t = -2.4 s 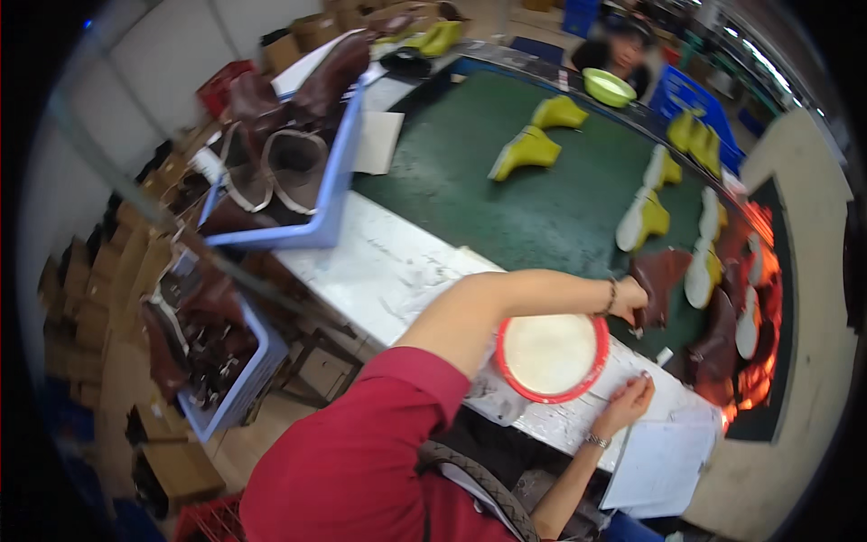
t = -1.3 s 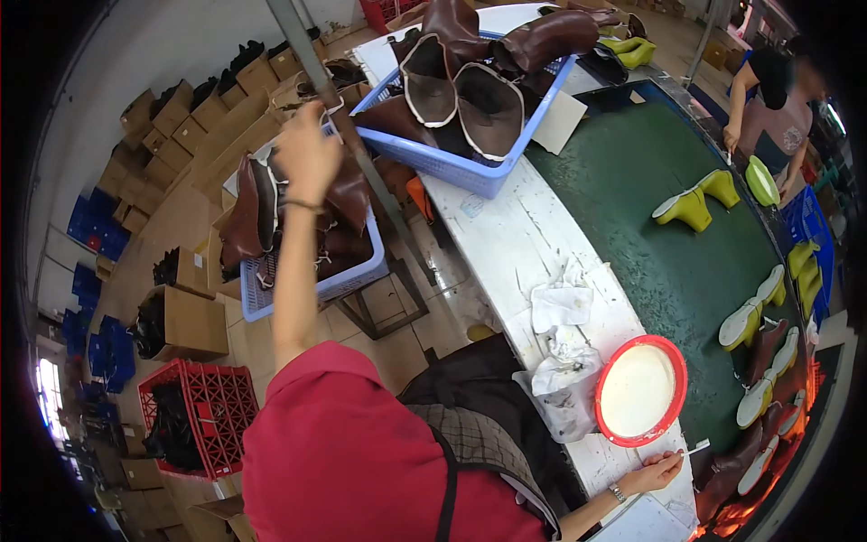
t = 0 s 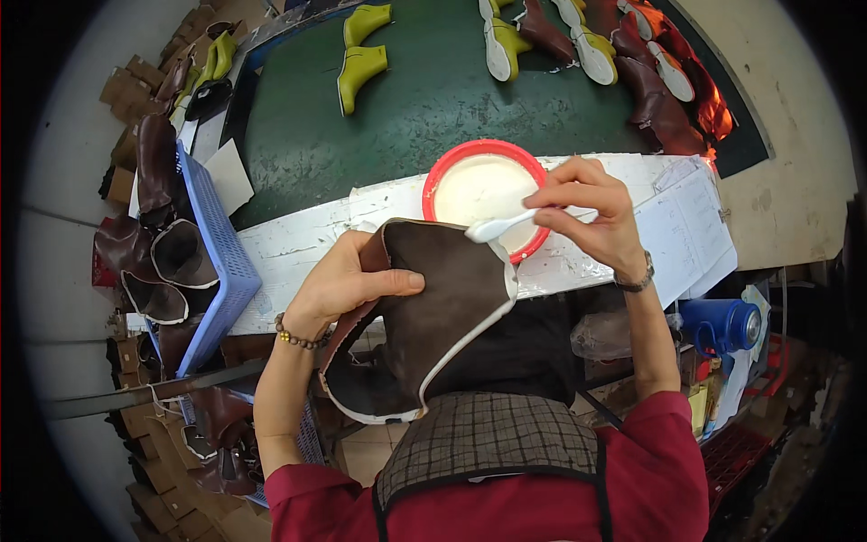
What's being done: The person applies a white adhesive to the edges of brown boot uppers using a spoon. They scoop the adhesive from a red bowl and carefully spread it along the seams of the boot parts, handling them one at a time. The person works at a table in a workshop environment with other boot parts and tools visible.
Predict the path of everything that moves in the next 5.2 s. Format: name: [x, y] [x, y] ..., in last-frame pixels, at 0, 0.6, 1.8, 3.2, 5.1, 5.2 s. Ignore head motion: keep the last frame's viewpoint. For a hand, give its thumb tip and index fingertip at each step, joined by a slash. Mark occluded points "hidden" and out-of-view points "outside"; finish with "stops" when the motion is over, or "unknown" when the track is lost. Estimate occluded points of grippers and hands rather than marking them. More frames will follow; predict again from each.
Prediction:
white and purple toothbrush: [522, 220] [494, 217] [546, 216] [506, 234] [482, 176] [526, 183]
brown leather boot upper: [413, 312] [381, 238] [349, 236] [385, 149] [446, 257] [417, 230]
left hand: [411, 282]/[413, 256] [362, 214]/[356, 200] [367, 298]/[314, 231] [389, 220]/[324, 192] [374, 303]/[397, 271] [353, 290]/[370, 254]
right hand: [541, 214]/[537, 199] [509, 220]/[508, 206] [558, 220]/[563, 215] [528, 240]/[528, 219] [504, 172]/[502, 156] [542, 185]/[542, 173]

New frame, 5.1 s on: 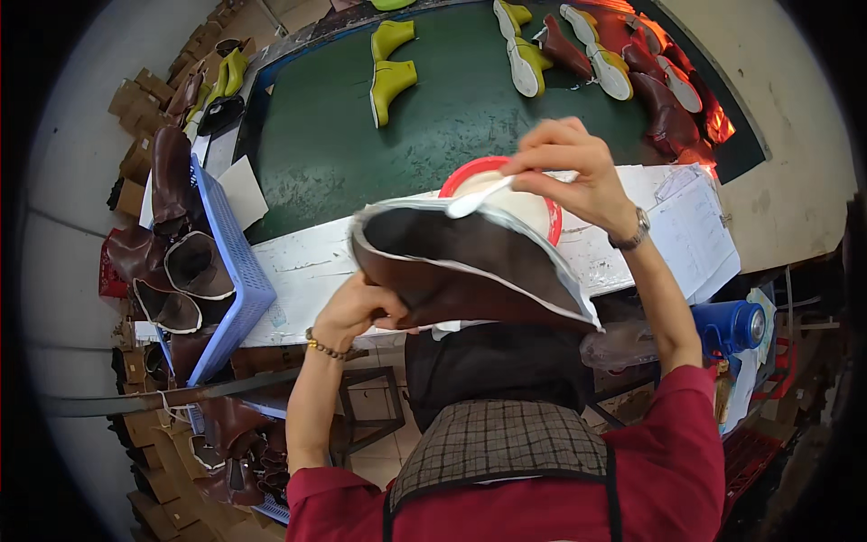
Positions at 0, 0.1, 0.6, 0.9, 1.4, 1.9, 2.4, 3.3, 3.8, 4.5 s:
white and purple toothbrush: [494, 190] [535, 196] [636, 203] [627, 196] [628, 192] [630, 189] [561, 227] [555, 229] [548, 220] [478, 241]
brown leather boot upper: [461, 268] [433, 243] [578, 98] [578, 116] [582, 124] stops
brown leather boot upper: [172, 179] [172, 179] [172, 179] [172, 179] [155, 168] [171, 143] [344, 269] [333, 269] [356, 293] [370, 245]
left hand: [390, 314]/[413, 283] [370, 301]/[387, 267] [510, 125]/[525, 93] [557, 134]/[579, 106] [186, 179]/[159, 175] [153, 195]/[145, 180] [298, 287]/[299, 263] [364, 291]/[302, 252] [343, 287]/[342, 273] [356, 244]/[354, 233]
right hand: [515, 185]/[513, 171] [551, 198]/[550, 187] [631, 203]/[627, 200] [630, 201]/[628, 198] [629, 196]/[622, 196] [628, 195]/[622, 191] [572, 231]/[575, 225] [568, 240]/[572, 235] [563, 228]/[562, 216] [494, 242]/[494, 227]

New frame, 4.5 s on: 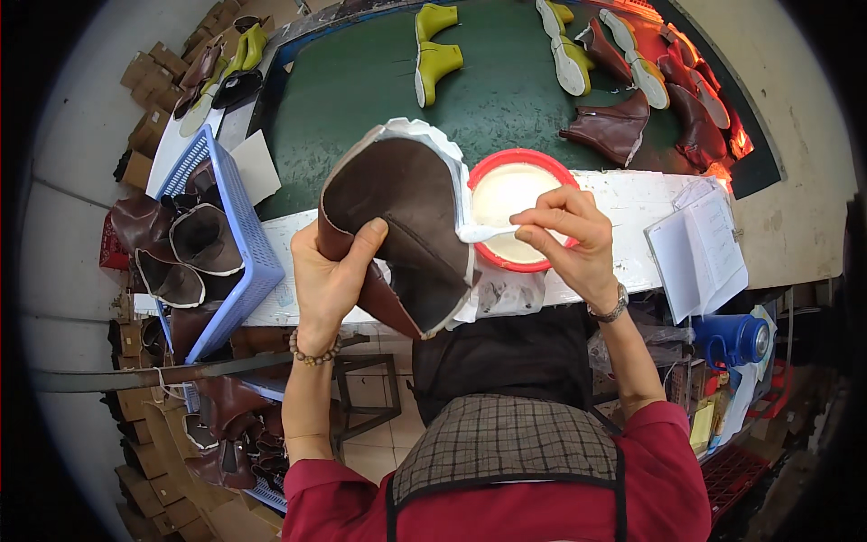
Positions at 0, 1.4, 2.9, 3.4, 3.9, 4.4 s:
white and purple toothbrush: [504, 230] [579, 223] [515, 246] [540, 168] [525, 161] [536, 156]
brown leather boot upper: [397, 226] [383, 195] [363, 155] [426, 226] [412, 265] [400, 241]
left hand: [380, 224]/[378, 213] [386, 263]/[357, 197] [402, 250]/[379, 222] [390, 322]/[375, 261] [363, 313]/[389, 267] [391, 315]/[368, 270]
right hand: [520, 233]/[521, 217] [591, 232]/[594, 228] [538, 247]/[538, 229] [566, 173]/[563, 161] [512, 196]/[450, 166] [477, 184]/[461, 161]

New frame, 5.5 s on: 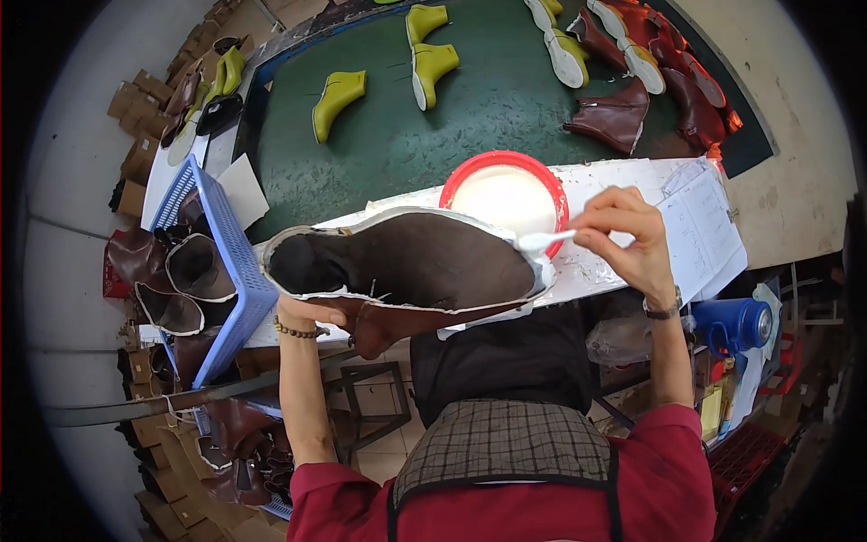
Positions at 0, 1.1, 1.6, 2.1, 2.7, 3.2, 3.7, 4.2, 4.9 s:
white and purple toothbrush: [562, 236] [499, 215] [558, 230] [484, 188] [607, 169] [611, 162] [610, 162] [611, 164] [458, 278]
brown leather boot upper: [406, 278] [447, 297] [396, 263] [452, 275] [470, 63] [472, 51] [497, 49] stops
brown leather boot upper: hidden hidden hidden hidden hidden [237, 482] [227, 476] [209, 466] [442, 372]
left hand: [339, 341]/[317, 235] [370, 357]/[382, 255] [337, 315]/[329, 231] [378, 318]/[398, 232] [463, 79]/[464, 67] [467, 64]/[434, 51] [238, 442]/[203, 429] [224, 462]/[206, 457] [454, 364]/[453, 300]
right hand: [573, 234]/[571, 222] [515, 209]/[510, 194] [565, 231]/[563, 218] [510, 188]/[503, 174] [608, 186]/[604, 180] [616, 177]/[611, 173] [611, 168]/[605, 169] [614, 176]/[606, 172] [466, 295]/[471, 282]

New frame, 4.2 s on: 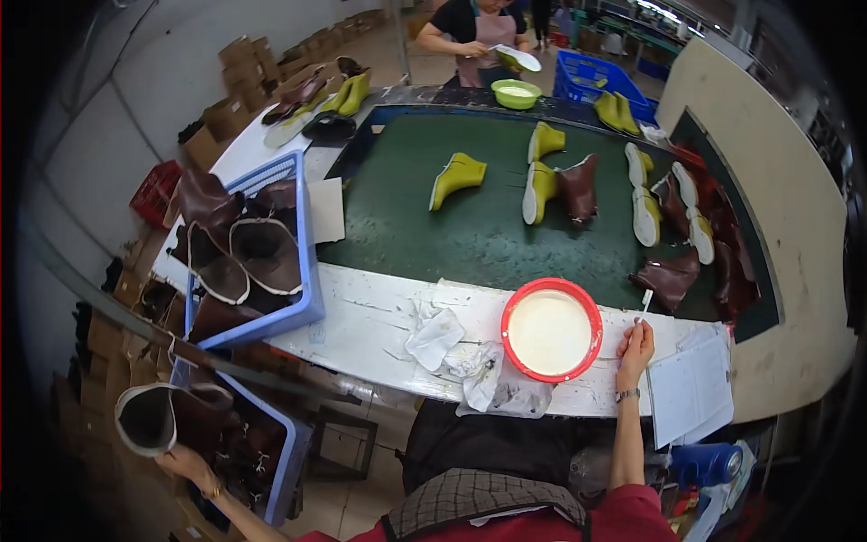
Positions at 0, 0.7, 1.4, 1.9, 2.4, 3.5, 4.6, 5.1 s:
white and purple toothbrush: [641, 314] [504, 366] [587, 338] [556, 351] [580, 313] [579, 317] [591, 338] [577, 339]
brown leather boot upper: [169, 417] [464, 434] [482, 394] [479, 362] [493, 310] [469, 349] [510, 302] [482, 257]
left hand: [186, 423]/[171, 407] [481, 429]/[491, 382] [495, 370]/[497, 352] [487, 328]/[487, 311] [473, 315]/[468, 265] [415, 426]/[416, 333] [477, 393]/[448, 300] [464, 353]/[419, 290]
right hand: [640, 325]/[634, 319] [507, 381]/[512, 372] [594, 354]/[595, 346] [570, 355]/[571, 344] [538, 320]/[531, 327] [590, 322]/[590, 312] [607, 342]/[609, 334] [591, 348]/[599, 333]

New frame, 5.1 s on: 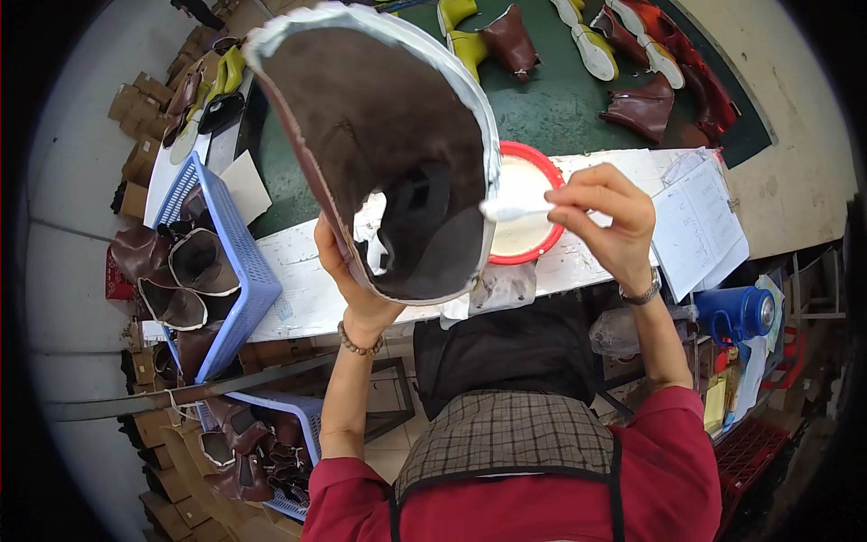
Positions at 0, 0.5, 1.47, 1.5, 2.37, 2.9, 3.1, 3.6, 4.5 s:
white and purple toothbrush: [528, 207] [511, 268] [541, 199] [545, 197] [544, 190] [608, 166] [621, 181] stops
brown leather boot upper: [386, 156] [363, 134] [388, 261] [389, 261] [407, 270] [453, 142] [553, 92] [553, 106] [553, 106]
brown leather boot upper: [141, 252] [141, 252] [141, 252] [141, 252] [141, 252] [141, 252] [141, 252] [141, 252] [125, 212]
left hand: [418, 266]/[331, 225] [396, 211]/[373, 210] [324, 349]/[324, 259] [326, 348]/[327, 258] [348, 321]/[341, 229] [421, 219]/[410, 141] [521, 133]/[532, 65] [483, 117]/[497, 80] [117, 243]/[112, 226]
right hand: [552, 213]/[553, 193] [533, 271]/[530, 255] [547, 194]/[550, 184] [550, 196]/[552, 186] [556, 190]/[555, 178] [609, 167]/[597, 162] [619, 185]/[613, 181] stops

